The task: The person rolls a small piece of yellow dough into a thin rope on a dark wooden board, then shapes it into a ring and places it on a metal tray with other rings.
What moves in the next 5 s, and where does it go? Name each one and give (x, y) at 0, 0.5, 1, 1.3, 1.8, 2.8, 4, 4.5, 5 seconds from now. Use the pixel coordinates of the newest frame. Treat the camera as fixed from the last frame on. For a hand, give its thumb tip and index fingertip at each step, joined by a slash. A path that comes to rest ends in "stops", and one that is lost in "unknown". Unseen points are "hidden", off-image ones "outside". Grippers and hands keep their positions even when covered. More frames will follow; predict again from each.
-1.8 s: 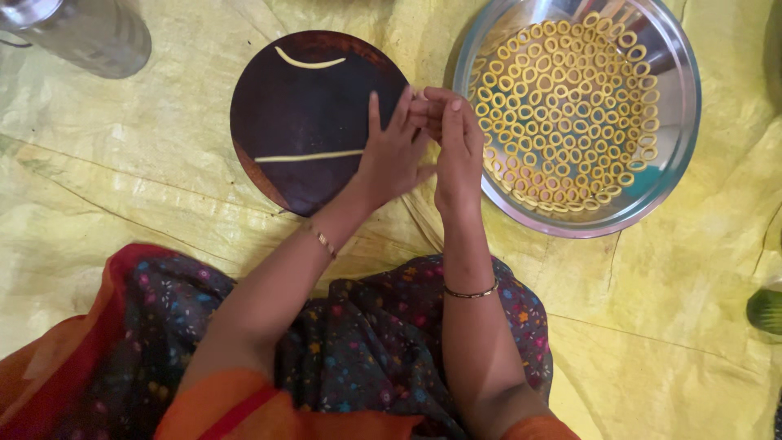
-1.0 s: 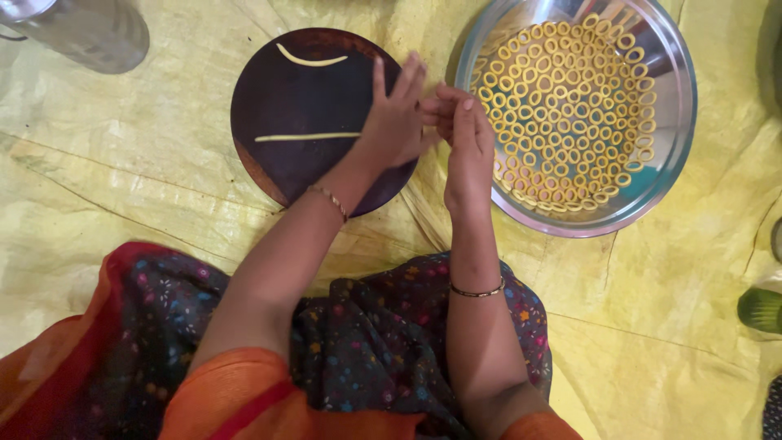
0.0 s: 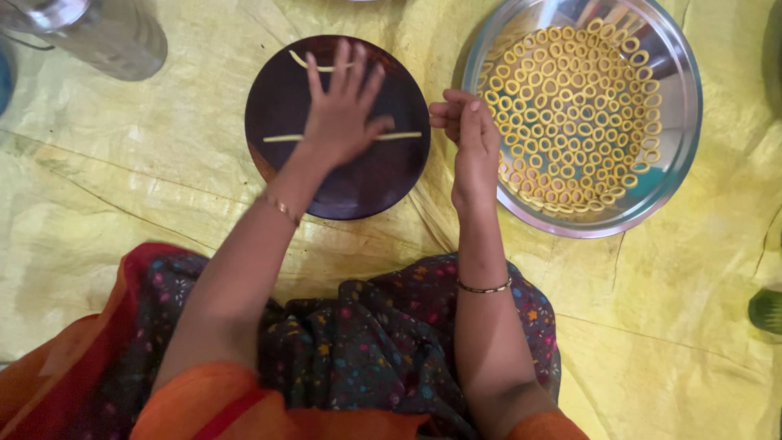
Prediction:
long yellow dough rope: (343, 137) (341, 164) (342, 169) (339, 153) (339, 131) (325, 141) (321, 147) (315, 153) (271, 156)
left hand: (395, 121)/(381, 62) (394, 175)/(377, 116) (336, 166)/(309, 112) (331, 125)/(298, 73) (255, 94)/(247, 104) (351, 147)/(348, 129) (376, 127)/(375, 127) (381, 132)/(385, 132) (377, 129)/(381, 129)
right hand: (476, 102)/(447, 96) (467, 100)/(438, 94) (463, 101)/(436, 98) (460, 101)/(434, 99) (435, 117)/(432, 112) (411, 148)/(413, 135) (393, 142)/(395, 128) (389, 133)/(394, 118) (398, 124)/(396, 118)

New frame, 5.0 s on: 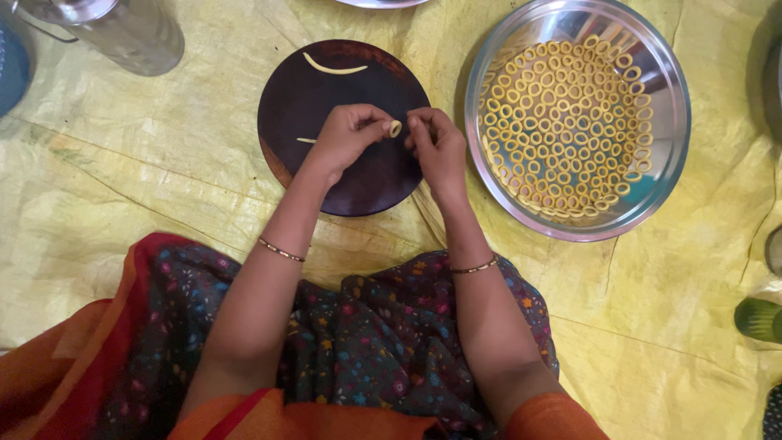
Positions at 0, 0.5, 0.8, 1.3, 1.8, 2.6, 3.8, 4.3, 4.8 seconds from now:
long yellow dough rope: (310, 142) (306, 141) (308, 140) (345, 149) stops
small yellow dough ring: (395, 128) (395, 137) (392, 140) (412, 132) (403, 131) (403, 130) (401, 135) (442, 147) hidden
left hand: (391, 126)/(395, 126) (391, 131)/(391, 135) (390, 132)/(389, 136) (401, 128)/(401, 110) (403, 133)/(399, 129) (396, 120)/(400, 125) (396, 130)/(398, 135) (443, 146)/(438, 148) (492, 118)/(493, 119)
right hand: (412, 121)/(409, 116) (397, 140)/(396, 131) (395, 140)/(398, 135) (422, 121)/(421, 108) (405, 139)/(412, 110) (410, 128)/(417, 106) (429, 115)/(433, 102) (611, 100)/(615, 92) (644, 103)/(641, 98)

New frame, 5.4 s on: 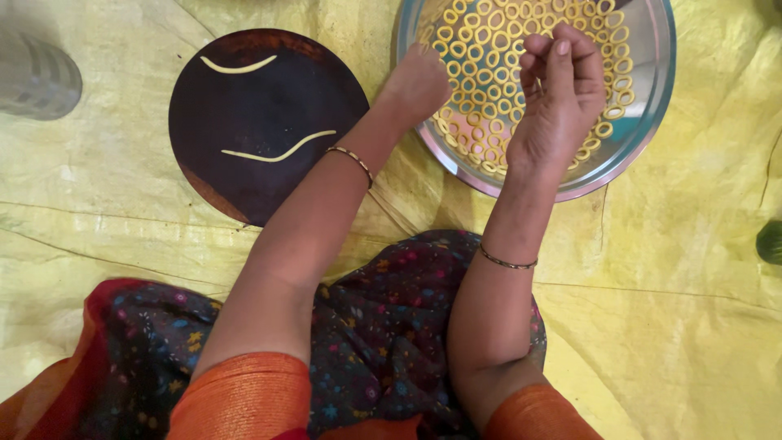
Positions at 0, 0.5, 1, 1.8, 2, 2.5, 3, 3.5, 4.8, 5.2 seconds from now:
long yellow dough rope: (280, 158) (280, 158) (280, 158) (280, 158) (280, 158) (283, 147) (277, 144) (277, 122) (273, 137) (258, 161)
left hand: (433, 92)/(427, 95) (433, 97)/(425, 99) (430, 95)/(423, 94) (279, 135)/(273, 118) (277, 147)/(272, 131) (279, 143)/(272, 129) (301, 153)/(288, 130) (280, 123)/(288, 128) (289, 132)/(296, 134) (276, 128)/(280, 135)
right hand: (564, 40)/(561, 32) (552, 41)/(548, 34) (549, 41)/(543, 33) (359, 93)/(357, 83) (335, 144)/(328, 119) (326, 139)/(323, 127) (319, 127)/(316, 119) (324, 111)/(320, 101) (295, 118)/(307, 100) (308, 109)/(306, 110)

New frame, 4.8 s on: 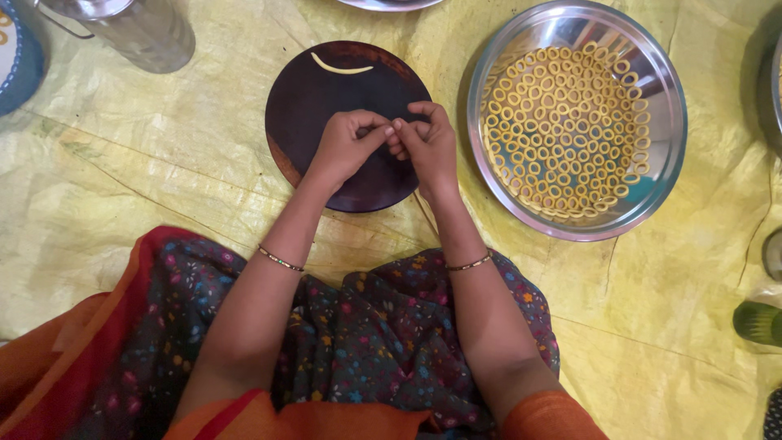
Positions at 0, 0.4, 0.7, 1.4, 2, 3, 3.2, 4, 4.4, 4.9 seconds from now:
long yellow dough rope: (374, 132) (354, 150) (358, 151) (363, 153) (351, 143) stops
small yellow dough ring: hidden (377, 130) (381, 134) (387, 141) (394, 133) (394, 135) (398, 136) (378, 126) (374, 113) (385, 111)
left hand: (390, 131)/(393, 134) (377, 125)/(377, 132) (377, 128)/(381, 137) (380, 129)/(377, 139) (378, 129)/(376, 118) (392, 131)/(390, 136) (393, 131)/(393, 137) (371, 114)/(374, 126) (374, 120)/(373, 115) (380, 126)/(384, 111)
right hand: (397, 120)/(408, 108) (409, 115)/(404, 116) (390, 136)/(385, 121) (388, 140)/(385, 135) (398, 133)/(398, 112) (400, 130)/(402, 107) (402, 127)/(402, 104) (411, 122)/(410, 109) stops

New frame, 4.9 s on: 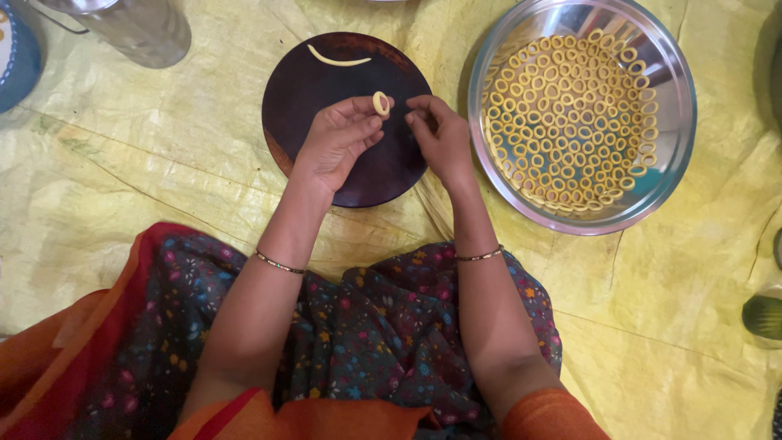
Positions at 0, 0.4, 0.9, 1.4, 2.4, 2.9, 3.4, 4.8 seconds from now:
small yellow dough ring: (381, 104) (405, 102) hidden hidden hidden hidden hidden hidden
left hand: (377, 119)/(380, 104) (401, 117)/(406, 105) (494, 105)/(495, 106) (499, 101)/(496, 100) (430, 92)/(444, 62) unknown
right hand: (409, 117)/(412, 105) (461, 95)/(461, 82) (622, 95)/(618, 91) (627, 91)/(622, 87) (619, 99)/(615, 94) (523, 160)/(519, 157) (552, 319)/(563, 315) (509, 309)/(509, 306)

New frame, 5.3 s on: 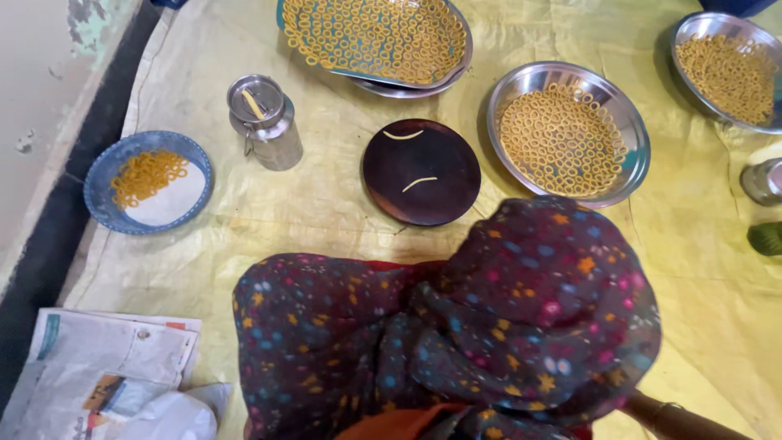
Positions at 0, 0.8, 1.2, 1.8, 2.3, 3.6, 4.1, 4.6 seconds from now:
left hand: (269, 372)/(266, 368) outside/(265, 433) outside/(266, 435) outside/(257, 437) (241, 402)/(226, 390) (429, 291)/(427, 291) (426, 304)/(419, 293) (425, 277)/(413, 258)
right hand: (569, 303)/(568, 304) (561, 265)/(557, 268) (560, 281)/(556, 284) (573, 259)/(567, 263) (566, 274)/(559, 279) (480, 190)/(482, 176) (458, 225)/(456, 201) (445, 194)/(445, 164)

